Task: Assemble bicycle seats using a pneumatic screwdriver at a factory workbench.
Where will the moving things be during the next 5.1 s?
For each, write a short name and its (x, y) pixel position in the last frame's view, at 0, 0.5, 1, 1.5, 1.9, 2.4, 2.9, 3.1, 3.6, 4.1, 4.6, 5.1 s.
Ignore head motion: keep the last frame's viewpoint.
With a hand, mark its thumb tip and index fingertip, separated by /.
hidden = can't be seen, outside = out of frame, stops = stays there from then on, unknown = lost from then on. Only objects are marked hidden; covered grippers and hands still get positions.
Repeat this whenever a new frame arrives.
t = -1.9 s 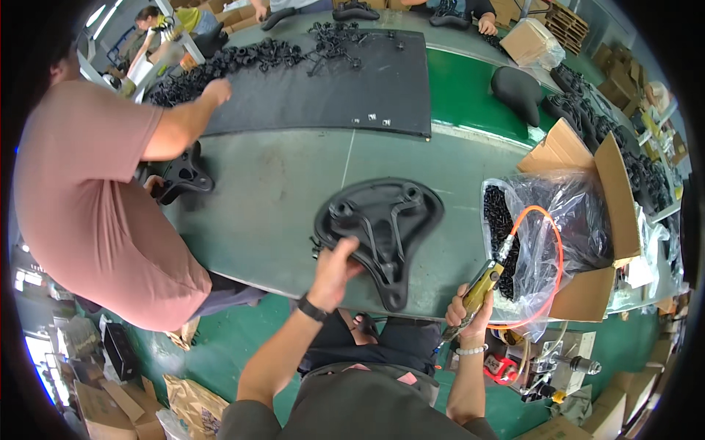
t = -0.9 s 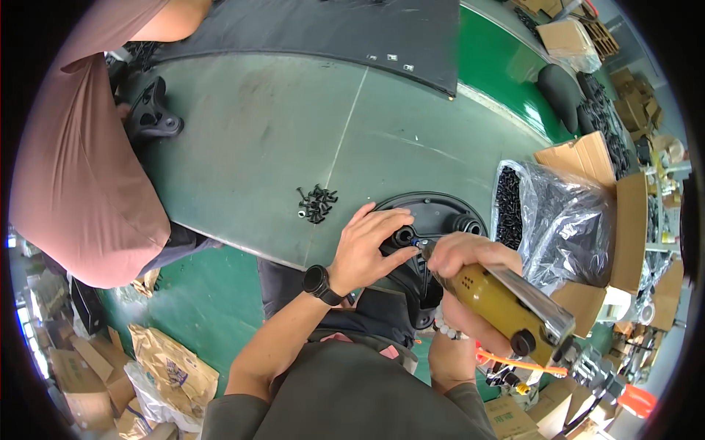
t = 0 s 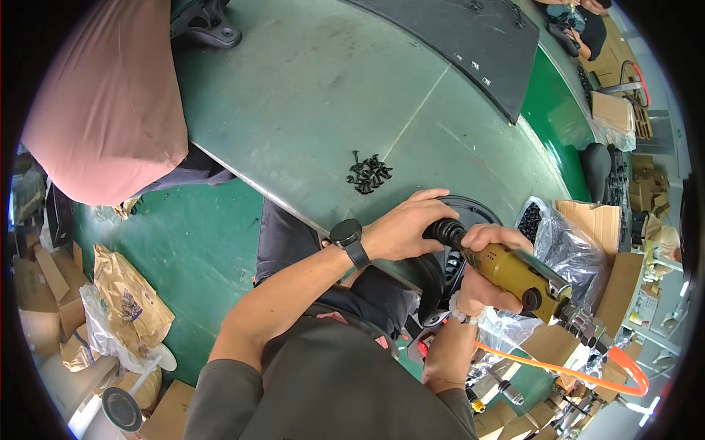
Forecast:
yellow pneumatic screwdriver with orange hose: (513, 275) (541, 326) (536, 359) (526, 365) (499, 369) (526, 366) (568, 337) (566, 309) (525, 273) (562, 324) (539, 350) (516, 328)
black bicycle seat with springs: (449, 251) (457, 249) (456, 254) (456, 254) (456, 254) (457, 255) (461, 273) (464, 270) (468, 266) (485, 278) (587, 172) (620, 147)
small black screw: hidden hidden hidden (448, 294) (423, 325) (433, 310) (536, 271) hidden hidden hidden hidden hidden
left hand: (437, 249)/(456, 217) (437, 275)/(438, 242) (392, 171)/(388, 165) (445, 290)/(445, 279) (415, 328)/(425, 319) (437, 294)/(450, 262) (465, 262)/(473, 222) (463, 258)/(471, 222) (461, 256)/(471, 225) (449, 252)/(470, 225) (533, 170)/(521, 150) (376, 173)/(377, 155)
right hand: (515, 323)/(508, 227) (544, 380)/(557, 280) (548, 405)/(561, 329) (536, 412)/(560, 339) (528, 407)/(524, 340) (555, 402)/(556, 338) (549, 366)/(579, 305) (548, 320)/(566, 269) (488, 265)/(509, 234) (565, 360)/(562, 291) (540, 378)/(531, 320) (518, 351)/(500, 296)

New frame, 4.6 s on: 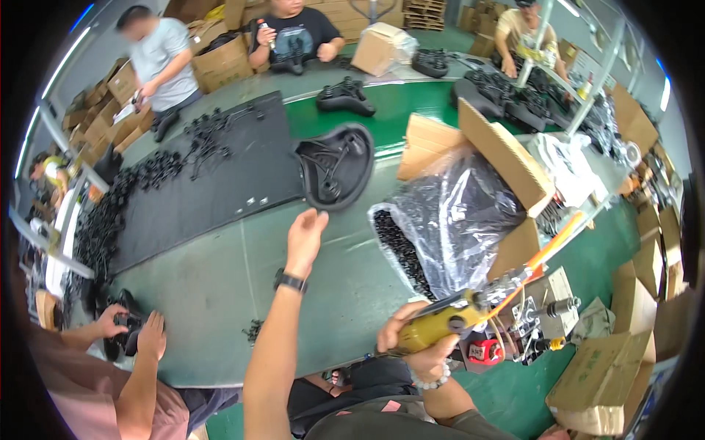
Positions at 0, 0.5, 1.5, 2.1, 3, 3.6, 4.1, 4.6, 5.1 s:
yellow pneumatic screwdriver with orange hose: (438, 322) (408, 327) (401, 349) (404, 360) (420, 327) (400, 317) (403, 317) (406, 313) (407, 310)
black bicycle seat with springs: (334, 167) (362, 119) stops
small black screw: hidden hidden (253, 334) (332, 357) (356, 377) hidden hidden hidden hidden
left hand: (324, 216)/(314, 211) (267, 327)/(258, 319) (258, 326)/(256, 327) (323, 355)/(332, 351) (347, 360)/(350, 354) (311, 335)/(306, 338) (308, 340)/(304, 342) (309, 338)/(304, 340) (262, 344)/(256, 344)
right hand: (470, 337)/(402, 314) (418, 344)/(373, 322) (429, 360)/(373, 331) (438, 381)/(388, 331) (442, 319)/(405, 310) (404, 314)/(389, 319) (408, 320)/(387, 329) (413, 311)/(391, 325) (415, 304)/(394, 318)

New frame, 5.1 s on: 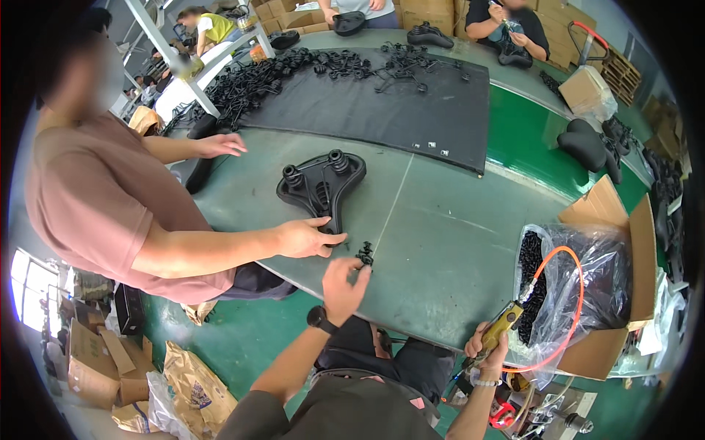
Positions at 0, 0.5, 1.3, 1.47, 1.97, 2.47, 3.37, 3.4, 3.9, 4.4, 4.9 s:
yellow pneumatic screwdriver with orange hose: (497, 330) (500, 327) (522, 376) (521, 378) (488, 317) (453, 293) (510, 350) (512, 350) (514, 373) (539, 367) (521, 311)
black bicycle seat with springs: (323, 189) (321, 186) (454, 306) (455, 305) (450, 306) (447, 306) (452, 300) (452, 300) (452, 300) (448, 317) (444, 320)
small black screw: hidden hidden hidden hidden hidden hidden hidden hidden (437, 326) (475, 306) (465, 273)
left hand: (367, 271)/(361, 268) (344, 217)/(303, 210) (435, 369)/(426, 338) (420, 325)/(415, 304) (440, 302)/(441, 275) (438, 305)/(439, 275) (375, 269)/(372, 266) (376, 268)/(373, 266) (433, 326)/(441, 321) (442, 324)/(435, 325) (448, 307)/(457, 278)
right hand: (508, 330)/(481, 328) (513, 326)/(485, 326) (537, 408)/(490, 373) (544, 416)/(498, 359) (460, 327)/(474, 280) (437, 303)/(438, 272) (537, 398)/(518, 315) (537, 399)/(519, 316) (526, 426)/(533, 345) (538, 426)/(557, 338) (505, 318)/(513, 279)

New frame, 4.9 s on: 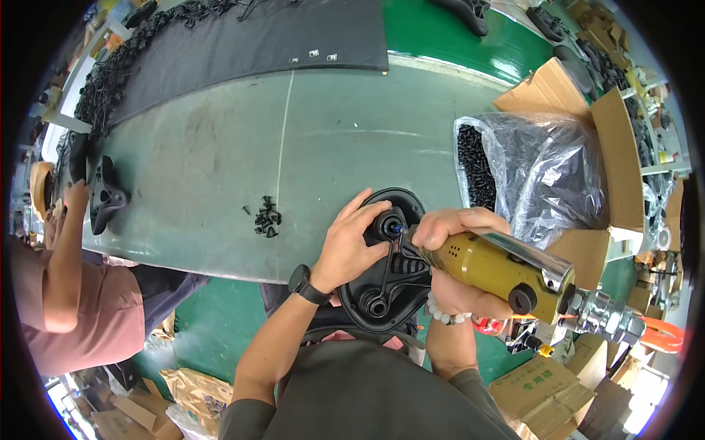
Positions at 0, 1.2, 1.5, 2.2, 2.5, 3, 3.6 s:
yellow pneumatic screwdriver with orange hose: (493, 269) (449, 220) (436, 227) (432, 196) (451, 189) (463, 247) (458, 240)
black bicycle seat with springs: (388, 262) (385, 262) (387, 264) (383, 265) (392, 267) (438, 63) (490, 59)
left hand: (388, 244)/(388, 206) (391, 239)/(389, 201) (389, 239)/(388, 201) (388, 237)/(386, 199) (398, 233)/(401, 198) (410, 105)/(395, 95) (276, 197)/(271, 195)
right hand: (471, 284)/(470, 220) (467, 264)/(415, 187) (432, 272)/(404, 188) (442, 234)/(399, 182) (457, 211)/(424, 165) (442, 252)/(451, 221) (428, 242)/(447, 220)

